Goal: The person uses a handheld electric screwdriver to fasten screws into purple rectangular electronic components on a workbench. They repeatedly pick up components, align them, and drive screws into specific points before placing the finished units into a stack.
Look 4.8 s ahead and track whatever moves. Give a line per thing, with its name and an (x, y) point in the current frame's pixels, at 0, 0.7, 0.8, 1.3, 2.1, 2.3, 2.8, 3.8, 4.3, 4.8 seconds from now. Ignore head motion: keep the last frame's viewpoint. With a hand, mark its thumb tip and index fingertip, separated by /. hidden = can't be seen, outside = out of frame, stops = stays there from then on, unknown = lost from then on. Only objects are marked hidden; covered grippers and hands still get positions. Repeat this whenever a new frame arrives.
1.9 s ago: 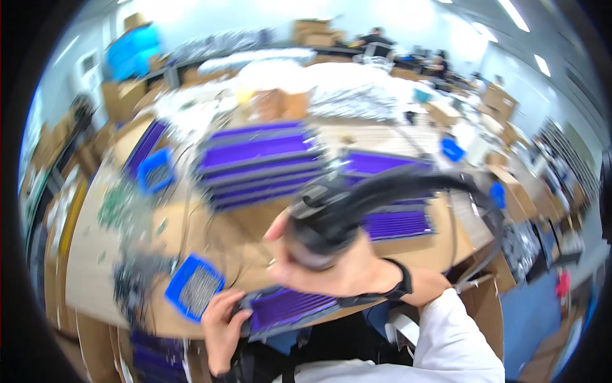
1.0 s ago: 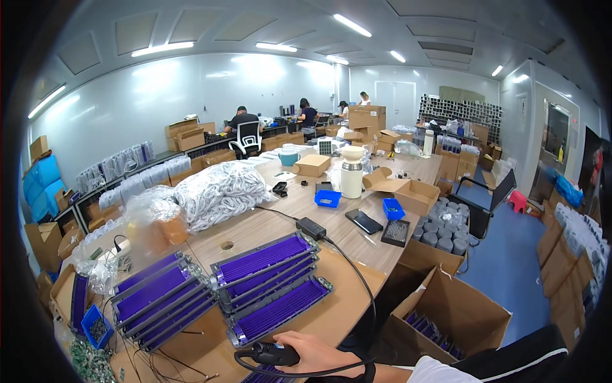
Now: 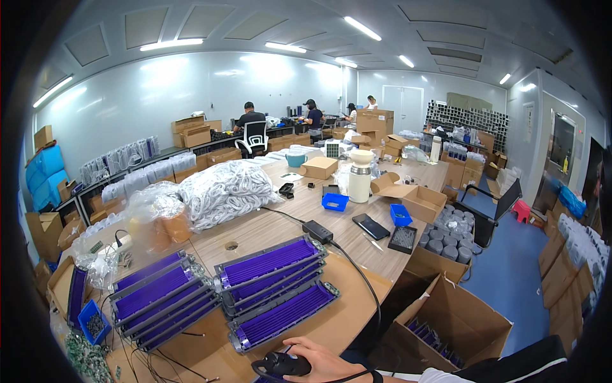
black electric screwdriver: (286, 365) (292, 360) (291, 360) (319, 347) (353, 324) (357, 320) (336, 312) (316, 372) (287, 381) (288, 379)
purple panel with gray frame: hidden (267, 376) (266, 378) outside (144, 296) (145, 283) (153, 289) (147, 284) stops
purple panel with gray frame: (285, 315) (285, 315) (285, 315) (285, 315) (285, 315) (285, 315) (282, 317) (276, 371) (252, 380) (251, 380)
left hand: outside outside outside outside (95, 322)/(91, 315) (102, 304)/(100, 299) (100, 299)/(98, 297) unknown
right hand: (286, 375)/(287, 355) (293, 374)/(293, 354) (292, 374)/(293, 354) (304, 371)/(302, 340) (337, 345)/(338, 329) (340, 337)/(340, 326) (335, 322)/(335, 308) (319, 367)/(305, 362) outside/(280, 373) (297, 382)/(280, 372)

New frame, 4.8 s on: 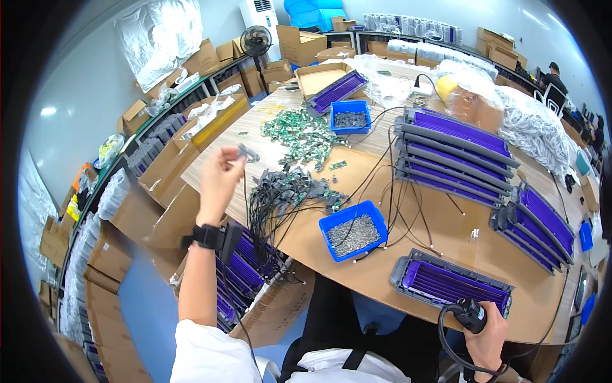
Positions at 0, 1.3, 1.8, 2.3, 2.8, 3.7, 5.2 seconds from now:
black electric screwdriver: (471, 315) hidden hidden (502, 245) (434, 256) (421, 247) (417, 255)
purple panel with gray frame: (453, 285) (461, 290) (461, 290) (461, 290) (446, 292) (447, 288) (440, 298)
small gray connector with black wire: (248, 153) hidden hidden (381, 285) hidden hidden (406, 276)

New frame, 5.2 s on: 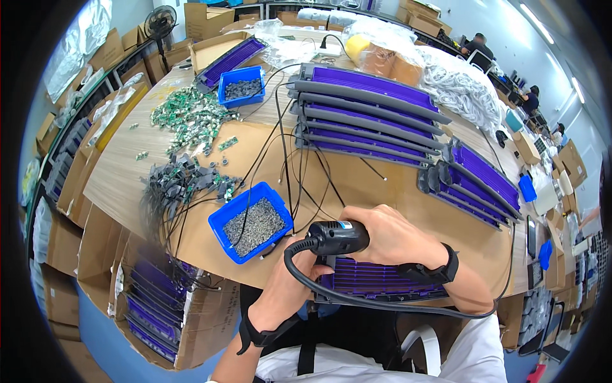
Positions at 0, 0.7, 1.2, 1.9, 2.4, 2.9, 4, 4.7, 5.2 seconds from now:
black electric screwdriver: (338, 237) (328, 239) (319, 244) (316, 243) (409, 177) (341, 187) (339, 182) (349, 177) (352, 184)
purple panel with gray frame: (378, 280) (370, 281) (365, 285) (364, 285) (364, 283) stops
small gray connector with black wire: (330, 262) (320, 266) (318, 268) (315, 268) stops
left hand: (330, 270)/(330, 246) (321, 272)/(319, 248) (319, 276)/(313, 254) (314, 274)/(311, 251) (311, 275)/(311, 255) (314, 275)/(313, 253) (312, 275)/(301, 242) (313, 276)/(286, 223) (313, 277)/(291, 227)
right hand: (351, 251)/(346, 227) (340, 256)/(337, 230) (340, 260)/(325, 234) (336, 258)/(325, 233) (371, 191)/(384, 137) (291, 201)/(307, 161) (313, 187)/(328, 142) (336, 177)/(348, 130) (332, 191)/(344, 142)

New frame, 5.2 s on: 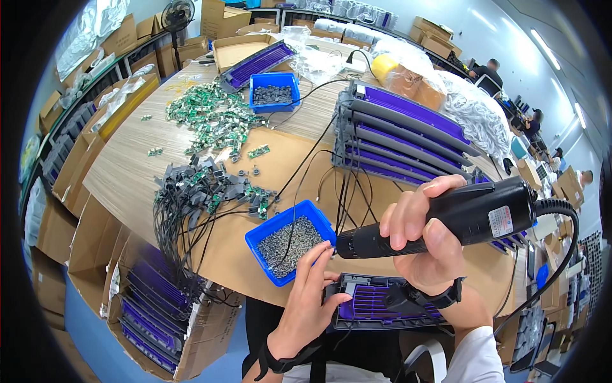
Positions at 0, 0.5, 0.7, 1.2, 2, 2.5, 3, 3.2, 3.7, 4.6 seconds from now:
black electric screwdriver: (443, 219) (450, 217) (452, 218) (452, 214) (460, 220) (484, 253) (473, 250) (469, 251) (464, 243) (462, 240)
left hand: (348, 298)/(333, 248) (348, 297)/(336, 251) (346, 297)/(336, 251) (346, 296)/(344, 260) (347, 295)/(349, 265) (347, 294)/(348, 276) stops
right hand: (429, 225)/(433, 178) (432, 224)/(437, 176) (432, 225)/(438, 177) (435, 222)/(425, 179) (430, 233)/(434, 191) (435, 286)/(446, 229) (414, 283)/(426, 233) (412, 285)/(423, 233) (410, 293)/(416, 246) (410, 286)/(411, 246)

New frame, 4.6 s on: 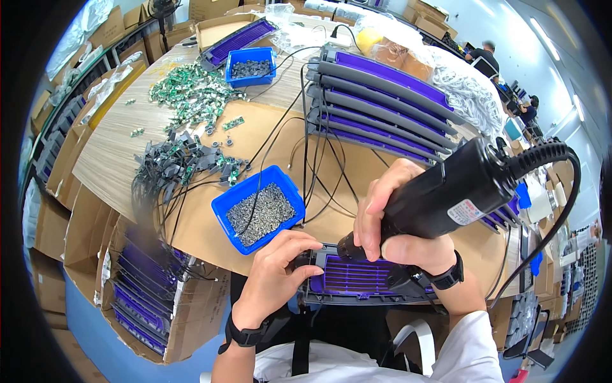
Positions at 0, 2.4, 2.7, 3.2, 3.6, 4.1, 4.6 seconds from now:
black electric screwdriver: (432, 201) (390, 163) (402, 167) (407, 163) (410, 164) (416, 166) (416, 170)
left hand: (319, 269)/(317, 246) (320, 266)/(314, 239) (319, 267)/(308, 226) (319, 267)/(305, 222) (318, 265)/(304, 221) (319, 267)/(306, 224) (318, 267)/(308, 227)
right hand: (370, 253)/(371, 207) (369, 155)/(373, 118) (390, 160)/(389, 119) (385, 163)/(390, 120) (386, 165)/(392, 120) (388, 170)/(395, 124) (381, 176)/(390, 131)

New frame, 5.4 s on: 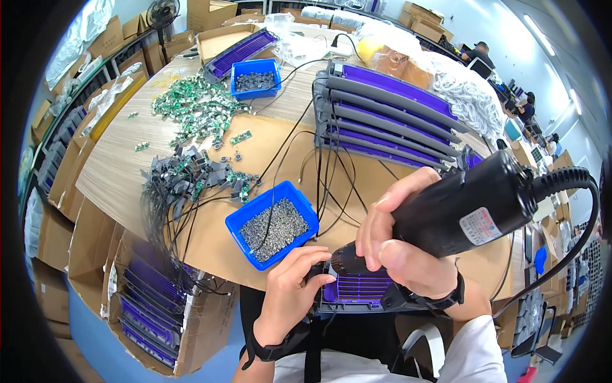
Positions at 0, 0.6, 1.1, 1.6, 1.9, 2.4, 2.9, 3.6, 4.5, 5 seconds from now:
black electric screwdriver: (442, 215) (426, 221) (422, 220) (418, 219) (415, 217) (399, 217) (373, 197) (411, 211) (547, 286) (546, 292)
purple panel with gray frame: (378, 288) (377, 288) (376, 289) (378, 288) (379, 287) (376, 288) (380, 289) (383, 291) (414, 294) (420, 291)
left hand: (330, 277)/(326, 256) (332, 277)/(327, 255) (331, 278)/(326, 255) (332, 279)/(326, 255) (333, 280)/(325, 257) (330, 279)/(324, 257) (330, 278)/(325, 258) (332, 280)/(327, 258) (344, 294)/(350, 278) (345, 295)/(358, 282)
right hand: (366, 247)/(375, 201) (350, 254)/(361, 209) (349, 256)/(360, 206) (348, 258)/(357, 210) (344, 260)/(360, 209) (334, 283)/(338, 232) (321, 276)/(310, 224) (337, 267)/(341, 208) (558, 301)/(567, 271) (558, 305)/(565, 282)

